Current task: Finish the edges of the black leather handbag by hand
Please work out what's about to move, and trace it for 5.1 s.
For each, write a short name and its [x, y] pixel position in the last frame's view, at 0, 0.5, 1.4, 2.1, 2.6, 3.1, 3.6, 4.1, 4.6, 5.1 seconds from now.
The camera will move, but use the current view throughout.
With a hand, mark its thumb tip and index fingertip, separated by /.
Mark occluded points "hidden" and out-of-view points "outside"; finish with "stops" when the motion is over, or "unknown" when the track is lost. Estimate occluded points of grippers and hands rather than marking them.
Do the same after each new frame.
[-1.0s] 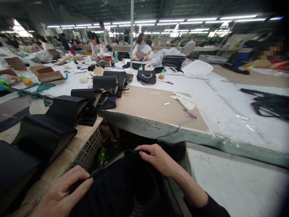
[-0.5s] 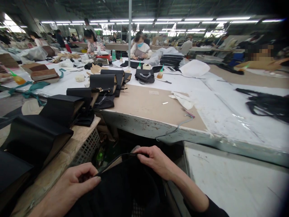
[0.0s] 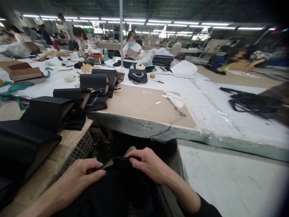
black leather handbag: [115, 193] [116, 189] [123, 188] [129, 185] [130, 185] [129, 185] [127, 185] [123, 190] [123, 190] [124, 193]
left hand: [107, 170]/[103, 180] [109, 167]/[102, 178] [120, 164]/[118, 172] [121, 164]/[119, 170] [121, 162]/[121, 165] [118, 164]/[119, 169] [120, 160]/[115, 168] [119, 168]/[120, 167] [118, 170]/[118, 171] [117, 175]/[119, 172]
right hand: [134, 160]/[125, 163] [133, 160]/[124, 162] [134, 159]/[127, 162] [132, 169]/[128, 153] [136, 162]/[131, 158] [134, 159]/[129, 157] [133, 158]/[129, 157] [125, 166]/[124, 158] [122, 163]/[121, 160] [122, 165]/[121, 164]

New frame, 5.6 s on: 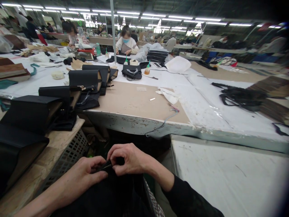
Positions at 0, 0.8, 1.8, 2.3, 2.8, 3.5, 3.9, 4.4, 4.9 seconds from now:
black leather handbag: [113, 194] [113, 197] [115, 197] [115, 196] [116, 197] [116, 193] [117, 191] [115, 192] [107, 200]
left hand: [109, 172]/[110, 174] [109, 170]/[105, 180] [109, 171]/[108, 179] [109, 168]/[105, 179] [107, 170]/[102, 183] [112, 164]/[111, 171] [111, 161]/[109, 171] [109, 163]/[108, 170] [92, 177]/[83, 194]
right hand: [115, 169]/[116, 169] [116, 172]/[116, 171] [112, 167]/[115, 165] [114, 164]/[112, 162] [116, 162]/[114, 162] [116, 162]/[115, 162] [117, 162]/[116, 162] [115, 161]/[116, 156] [118, 161]/[111, 161]

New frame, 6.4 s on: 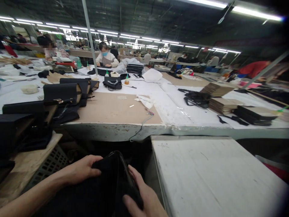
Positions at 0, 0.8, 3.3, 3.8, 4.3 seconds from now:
black leather handbag: [102, 192] [113, 201] [120, 199] [110, 195] [109, 196]
left hand: [101, 175]/[105, 172] [98, 186]/[108, 173] unknown
right hand: [125, 201]/[128, 165] [145, 196]/[137, 183] [145, 185]/[135, 177] [115, 179]/[109, 174] [115, 177]/[109, 173]

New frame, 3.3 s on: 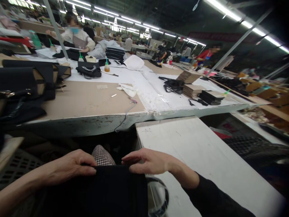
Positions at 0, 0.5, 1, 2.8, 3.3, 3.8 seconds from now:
black leather handbag: [102, 194] [92, 192] [90, 193] [111, 188] [111, 192] [100, 204]
right hand: [128, 173]/[119, 166] [97, 175]/[90, 170] [96, 172]/[90, 170] [138, 164]/[131, 167] [141, 172]/[133, 170] [88, 183]/[95, 165]

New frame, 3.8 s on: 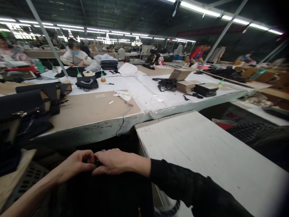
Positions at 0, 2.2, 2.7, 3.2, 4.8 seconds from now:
black leather handbag: [104, 194] [88, 186] [66, 206] outside [76, 207]
right hand: [93, 176]/[98, 164] [99, 162]/[97, 154] [72, 174]/[75, 171] [70, 172]/[74, 170] [74, 173]/[71, 166]

